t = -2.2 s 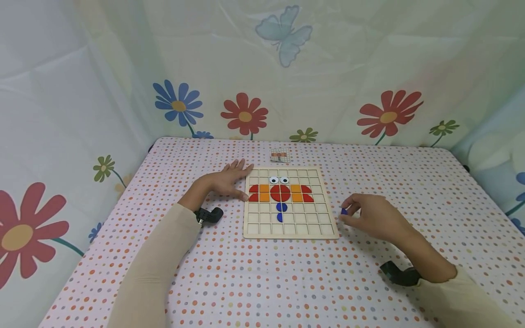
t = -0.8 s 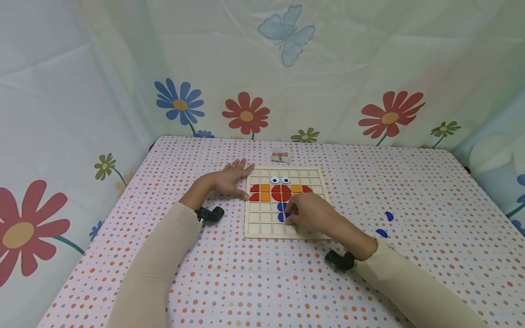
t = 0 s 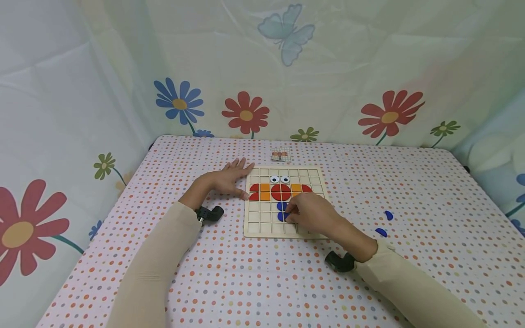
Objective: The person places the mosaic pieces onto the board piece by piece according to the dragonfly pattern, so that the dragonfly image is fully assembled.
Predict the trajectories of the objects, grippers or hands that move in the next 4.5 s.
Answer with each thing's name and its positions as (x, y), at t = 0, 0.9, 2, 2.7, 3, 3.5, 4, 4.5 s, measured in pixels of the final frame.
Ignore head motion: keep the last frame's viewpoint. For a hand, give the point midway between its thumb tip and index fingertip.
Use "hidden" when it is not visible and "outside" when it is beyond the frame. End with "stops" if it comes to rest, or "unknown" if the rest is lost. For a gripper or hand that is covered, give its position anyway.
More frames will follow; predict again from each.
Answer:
right hand: (298, 219) (319, 223) (389, 230) (386, 234) (384, 235) stops

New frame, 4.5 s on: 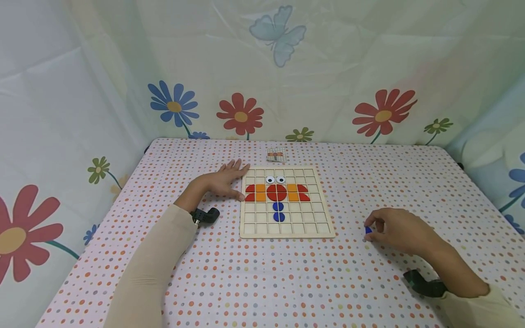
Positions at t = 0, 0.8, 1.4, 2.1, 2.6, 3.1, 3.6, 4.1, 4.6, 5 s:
blue semicircle mosaic piece: (368, 231) (358, 228) (365, 217) (373, 203) stops
blue semicircle mosaic piece: hidden hidden hidden (384, 213) (384, 211) (382, 209) (381, 210) (358, 216) (316, 226) (293, 225)
right hand: (378, 235) (367, 233) (357, 222) (396, 211) (392, 213) (391, 212) (388, 215) (367, 220) (324, 230) (302, 231)

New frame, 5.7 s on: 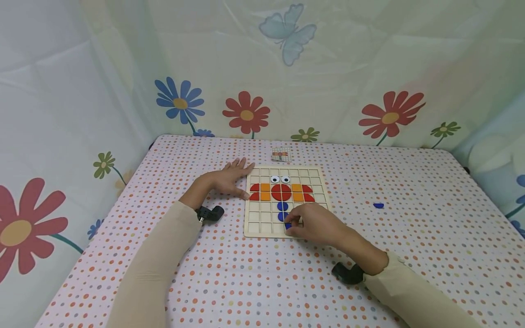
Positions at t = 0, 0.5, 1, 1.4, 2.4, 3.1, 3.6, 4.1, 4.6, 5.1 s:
blue semicircle mosaic piece: (379, 205) (379, 205) (379, 205) (379, 205) (377, 205) (367, 198) (363, 200) (360, 201) (357, 199) (356, 201)
right hand: (298, 230) (299, 230) (300, 231) (301, 230) (400, 206) (381, 205) (383, 201) (376, 206) (368, 202) (367, 202)

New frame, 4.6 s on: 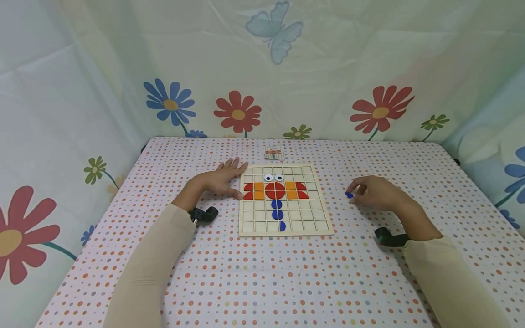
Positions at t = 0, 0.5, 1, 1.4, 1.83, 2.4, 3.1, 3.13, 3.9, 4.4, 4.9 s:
blue semicircle mosaic piece: (349, 195) (349, 196) (348, 195) (349, 195) (349, 195) (342, 196) (341, 198) (341, 198) (321, 201) (278, 221) (272, 224)
right hand: (361, 197) (360, 197) (365, 196) (362, 199) (363, 200) (354, 198) (354, 200) (354, 200) (334, 205) (291, 224) (286, 228)

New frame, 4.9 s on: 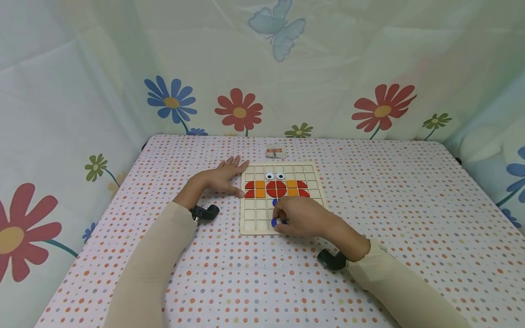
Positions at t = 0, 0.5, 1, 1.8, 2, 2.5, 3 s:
right hand: (287, 226) (288, 227) (285, 228) (300, 228) (299, 229) (302, 233) (302, 235)

